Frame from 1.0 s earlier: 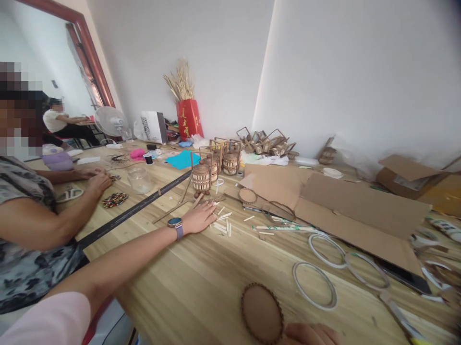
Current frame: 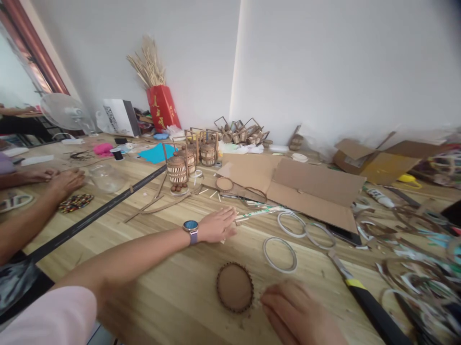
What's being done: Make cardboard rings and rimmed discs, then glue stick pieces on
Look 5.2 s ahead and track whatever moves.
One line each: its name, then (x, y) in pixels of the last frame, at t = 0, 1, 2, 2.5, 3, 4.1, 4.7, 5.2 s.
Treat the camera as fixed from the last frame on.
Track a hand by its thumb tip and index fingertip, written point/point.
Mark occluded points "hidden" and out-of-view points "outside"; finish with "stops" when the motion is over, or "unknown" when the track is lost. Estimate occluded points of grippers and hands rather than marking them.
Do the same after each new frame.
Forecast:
cardboard disc with dark ridged rim: (235, 287) (235, 287) (235, 287) (228, 286) (254, 314) (311, 279) hidden hidden
bunch of short wooden sticks: (232, 230) (217, 239) stops
long thin wooden stick: hidden (184, 245) (195, 237) (179, 238) (205, 199) (237, 240) (225, 243) (224, 266)
left hand: (239, 232)/(239, 215) (220, 217)/(226, 216) (196, 235)/(197, 232) (177, 238)/(177, 241) (211, 202)/(212, 195) (238, 232)/(241, 239) (223, 250)/(222, 265) (225, 284)/(214, 300)
right hand: (264, 291)/(256, 294) (238, 234)/(239, 241) (229, 223)/(228, 217) (222, 300)/(221, 281) outside/(264, 329) (304, 284)/(304, 262) (253, 226)/(254, 229) (223, 193)/(225, 187)

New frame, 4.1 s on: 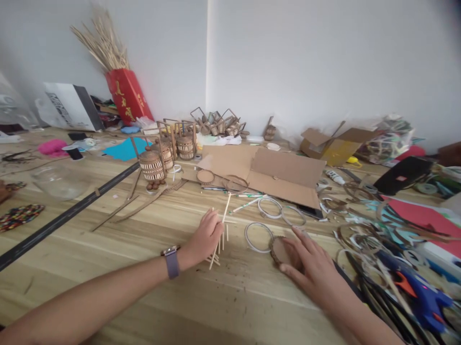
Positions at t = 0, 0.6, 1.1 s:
long thin wooden stick: (220, 230) (208, 235) (208, 259)
left hand: (220, 222)/(224, 229) (206, 243)/(206, 257) (209, 276)/(200, 293)
right hand: (280, 258)/(280, 240) (234, 215)/(235, 217) (204, 186)/(205, 180)

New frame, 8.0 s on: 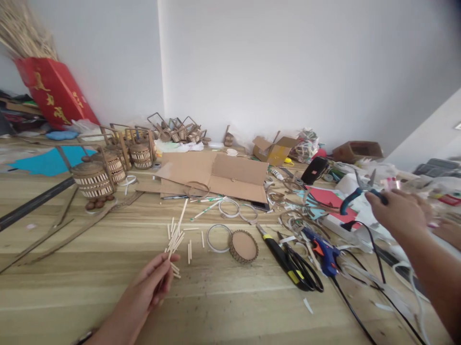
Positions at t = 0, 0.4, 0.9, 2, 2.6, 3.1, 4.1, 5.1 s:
long thin wooden stick: (177, 231) (185, 236) (204, 246) (216, 258) (217, 259) (186, 240) (184, 235) (191, 243)
blue-handled pliers: (362, 195) (289, 208) (214, 259) (233, 242) (237, 245) (218, 261) (211, 265) (224, 279)
short wooden stick piece: hidden hidden hidden hidden (205, 299) (185, 257) (182, 259) (187, 274)
left hand: (177, 258)/(177, 262) (196, 259)/(192, 276) (208, 269)/(218, 279) (170, 281)/(172, 281) (213, 294)/(216, 295) (197, 253)/(193, 270) (190, 256)/(192, 264) (194, 267)/(196, 277)
right hand: (366, 190)/(362, 196) (289, 206)/(283, 215) (204, 262)/(201, 259) (214, 246)/(222, 242) (214, 251)/(224, 247) (194, 277)/(206, 262) (201, 279)/(198, 275) (222, 309)/(217, 302)

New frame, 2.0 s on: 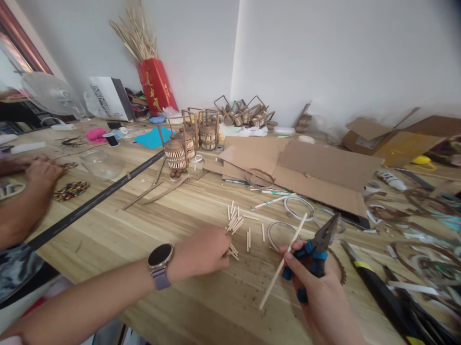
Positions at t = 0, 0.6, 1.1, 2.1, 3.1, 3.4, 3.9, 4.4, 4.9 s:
long thin wooden stick: (284, 261) (287, 263) (252, 229) (251, 223) (259, 234) (268, 252) (271, 259) stops
blue-handled pliers: (313, 253) (320, 261) (289, 266) (282, 269) (298, 291) (289, 294) (282, 293) stops
short wooden stick piece: hidden (270, 300) (251, 245) (248, 247) (252, 264) (256, 281) (254, 286) stops
left hand: (230, 260)/(232, 260) (282, 301)/(283, 303) (267, 249)/(256, 261) (259, 248)/(256, 256) (263, 262)/(261, 272) (271, 280)/(267, 292) (271, 288)/(267, 305) (272, 292)/(264, 311) (274, 289)/(264, 309)
right hand: (285, 248)/(292, 246) (285, 253)/(295, 253) (258, 270)/(271, 260) (271, 278)/(263, 270) (296, 326)/(284, 311) (289, 328)/(279, 321) (284, 327)/(275, 319) (282, 329)/(275, 319) (293, 343)/(275, 324)

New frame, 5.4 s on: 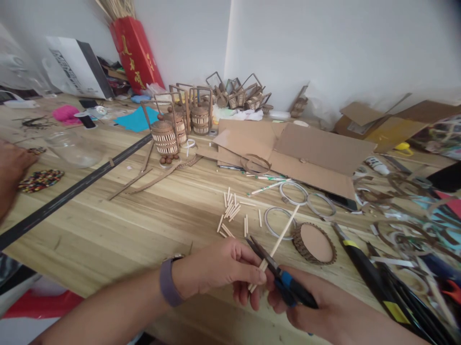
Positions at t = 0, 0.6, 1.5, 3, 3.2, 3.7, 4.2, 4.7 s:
long thin wooden stick: (276, 246) (279, 242) (279, 240) (323, 247) (299, 243) (294, 248) (258, 225) (260, 221)
blue-handled pliers: (282, 277) (280, 272) (278, 273) (274, 252) (304, 250) (277, 269) (279, 259) (266, 258)
short wooden stick piece: (257, 275) (259, 269) (258, 261) hidden (262, 249) (257, 250) (252, 251) (253, 256)
left hand: (276, 277)/(268, 294) (278, 271)/(263, 283) (273, 260)/(264, 280) (253, 250)/(252, 261) (263, 246)/(258, 264) (278, 266)/(269, 284) (269, 241)/(263, 258) (277, 250)/(274, 261)
right hand: (290, 317)/(276, 305) (271, 288)/(269, 292) (267, 287)/(268, 287) (276, 252)/(272, 248) (285, 246)/(283, 249) (277, 276)/(265, 258) (261, 265)/(264, 244) (258, 264)/(258, 242)

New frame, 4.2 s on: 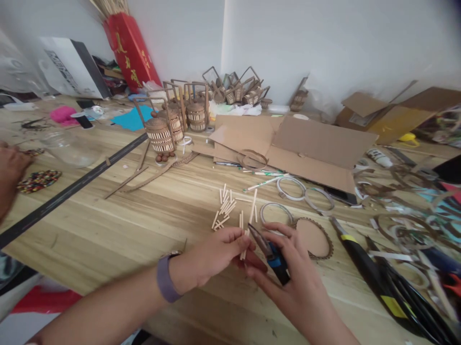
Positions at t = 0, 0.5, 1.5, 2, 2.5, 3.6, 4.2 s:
long thin wooden stick: (251, 220) (253, 217) (262, 245) (264, 248) (264, 249) (267, 246) (253, 201)
blue-handled pliers: (272, 254) (259, 253) hidden hidden (271, 273) (272, 272) (280, 254)
short wooden stick piece: (243, 246) (245, 252) (248, 264) (248, 266) (249, 267) (253, 260) hidden
left hand: (260, 236)/(255, 253) (267, 245)/(266, 256) (267, 260)/(260, 280) (268, 262)/(259, 282) (268, 264)/(259, 285) (266, 258)/(258, 287) (246, 223)/(248, 242)

